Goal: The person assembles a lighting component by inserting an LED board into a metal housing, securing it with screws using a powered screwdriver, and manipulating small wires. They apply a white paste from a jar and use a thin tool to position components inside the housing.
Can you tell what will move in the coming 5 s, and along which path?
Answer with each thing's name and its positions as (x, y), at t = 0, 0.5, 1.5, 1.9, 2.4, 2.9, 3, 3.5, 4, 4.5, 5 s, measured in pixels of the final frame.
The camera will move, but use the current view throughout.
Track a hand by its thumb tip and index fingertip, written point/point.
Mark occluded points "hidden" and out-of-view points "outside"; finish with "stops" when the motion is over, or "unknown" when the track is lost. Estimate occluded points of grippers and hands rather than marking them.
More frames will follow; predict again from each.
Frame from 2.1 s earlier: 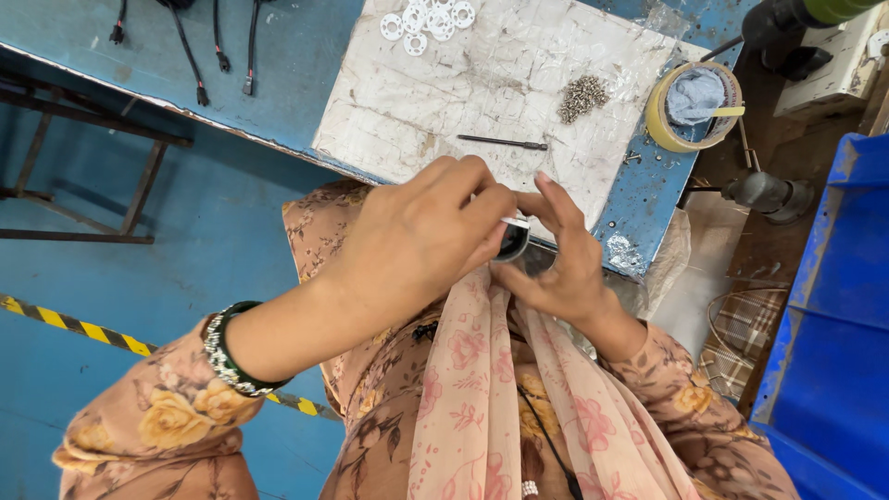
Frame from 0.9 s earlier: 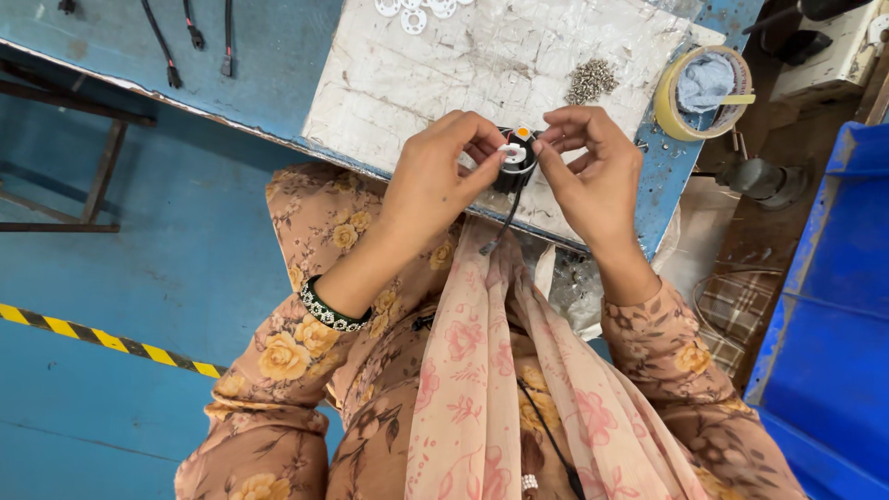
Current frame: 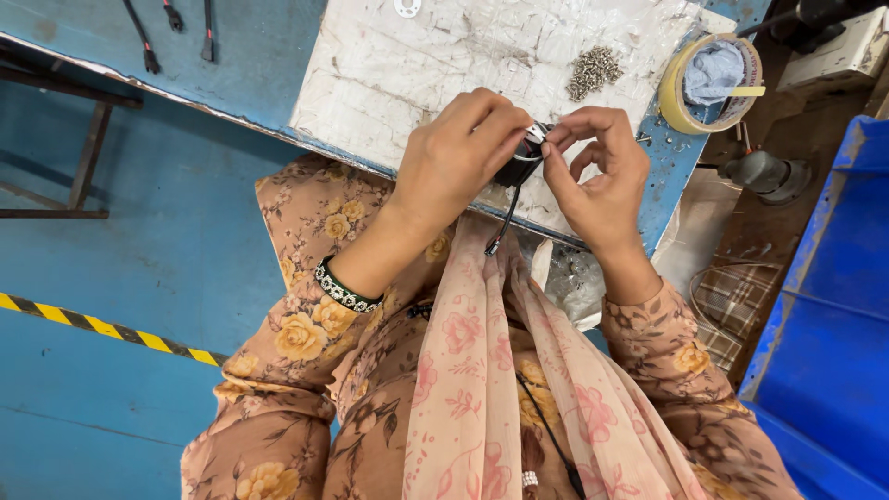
white round LED board: (536, 133) (544, 131) (549, 155) (544, 165) (541, 166) (533, 175) (532, 177) (525, 177) (524, 180) (528, 173) (528, 172)
left hand: (521, 132)/(520, 120) (529, 130)/(529, 118) (531, 163)/(525, 144) (524, 173)/(518, 151) (523, 164)/(515, 147) (518, 174)/(517, 154) (518, 176)/(519, 155) (507, 176)/(500, 162) (507, 186)/(503, 166) stops
right hand: (547, 146)/(564, 124) (545, 138)/(575, 109) (556, 162)/(606, 148) (545, 174)/(594, 164) (545, 186)/(592, 171) (542, 186)/(586, 184) (541, 188)/(584, 186) (531, 189)/(573, 195) (534, 194)/(572, 162) unknown

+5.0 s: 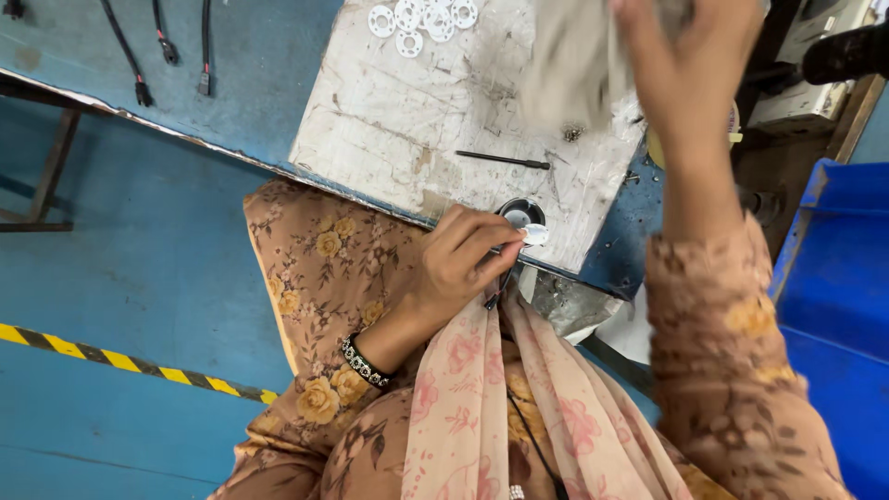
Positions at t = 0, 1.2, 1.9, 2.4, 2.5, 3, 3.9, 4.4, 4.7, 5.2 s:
dirty grey cloth rag: (576, 62) (528, 195) (528, 195) (526, 184) (524, 182) (561, 176) (521, 190) (590, 89) hidden hidden
right hand: (634, 19)/(638, 8) (539, 203)/(508, 188) (539, 215)/(511, 186) (548, 204)/(521, 190) (547, 203)/(522, 189) (560, 155)/(552, 142) (546, 196)/(523, 179) (636, 63)/(628, 70) unknown

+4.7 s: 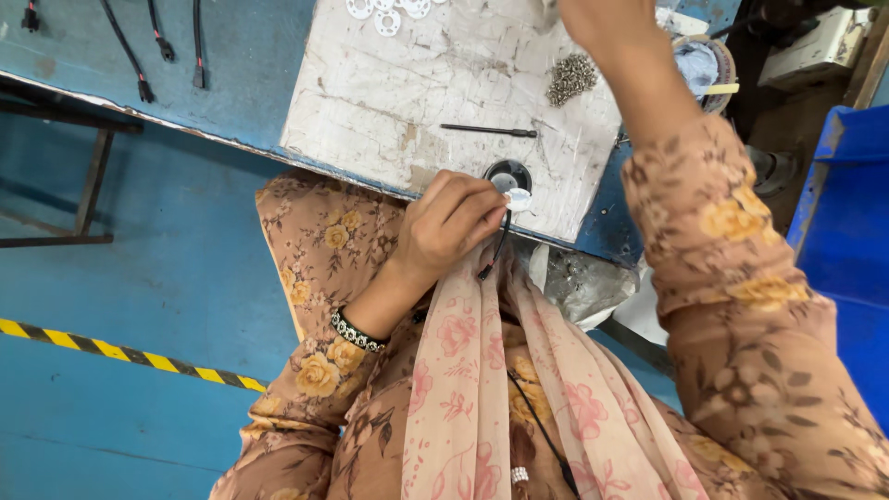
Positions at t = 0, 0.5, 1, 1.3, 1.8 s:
left hand: (503, 206)/(496, 194) (493, 200)/(487, 190) (497, 197)/(485, 189) (497, 194)/(488, 188) (502, 200)/(515, 183)

